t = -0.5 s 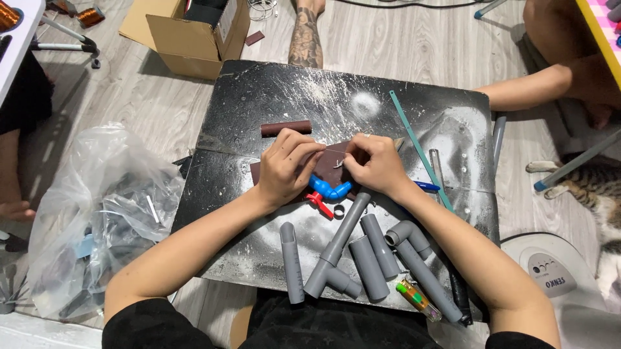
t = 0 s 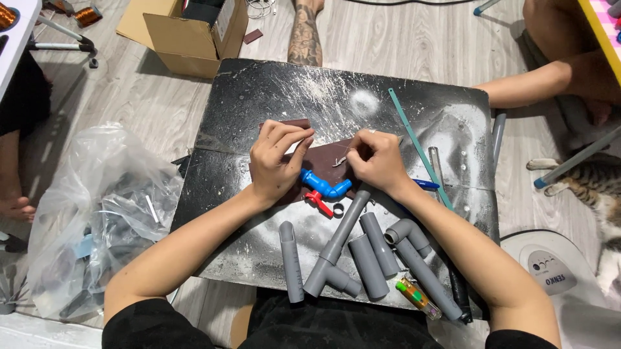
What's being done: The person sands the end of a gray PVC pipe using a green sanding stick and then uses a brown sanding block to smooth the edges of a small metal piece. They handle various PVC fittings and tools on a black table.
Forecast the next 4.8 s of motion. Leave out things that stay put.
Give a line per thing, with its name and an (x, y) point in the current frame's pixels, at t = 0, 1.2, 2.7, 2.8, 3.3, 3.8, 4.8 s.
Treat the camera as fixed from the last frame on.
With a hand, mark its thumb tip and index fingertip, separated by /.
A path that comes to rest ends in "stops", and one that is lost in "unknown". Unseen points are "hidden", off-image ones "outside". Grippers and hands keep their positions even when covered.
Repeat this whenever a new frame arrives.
thin metal wire: (332, 143) (325, 134) (330, 145) (343, 134) (354, 154) hidden hidden
left hand: (312, 134)/(314, 133) (299, 122)/(297, 123) (313, 137)/(308, 141) (316, 142)/(313, 146) (338, 199)/(343, 199) (343, 190)/(346, 191) (284, 266)/(298, 252)
right hand: (351, 150)/(354, 156) (346, 136)/(341, 132) (347, 136)/(349, 137) (362, 123)/(361, 121) (359, 126)/(357, 123) (406, 100)/(397, 109) (400, 116)/(400, 112)

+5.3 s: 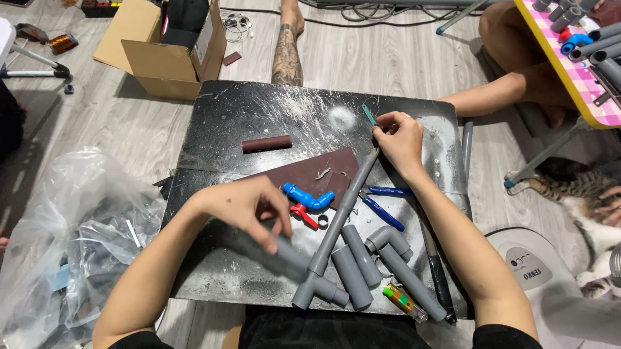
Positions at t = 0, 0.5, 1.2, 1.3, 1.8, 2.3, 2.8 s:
short gray PVC pipe with angled tip: (283, 252) (291, 162) (287, 159) (288, 158) (305, 160) (320, 157) (307, 161)
left hand: (271, 254)/(287, 235) (296, 165)/(291, 155) (287, 167)/(287, 152) (288, 166)/(289, 151) (297, 167)/(301, 152) (292, 158)/(295, 158) (301, 166)/(298, 152)
right hand: (376, 132)/(377, 124) (378, 131)/(379, 125) (379, 132)/(378, 129) (379, 132)/(379, 128) (319, 164)/(319, 137) (338, 155)/(323, 143) (313, 170)/(313, 155)

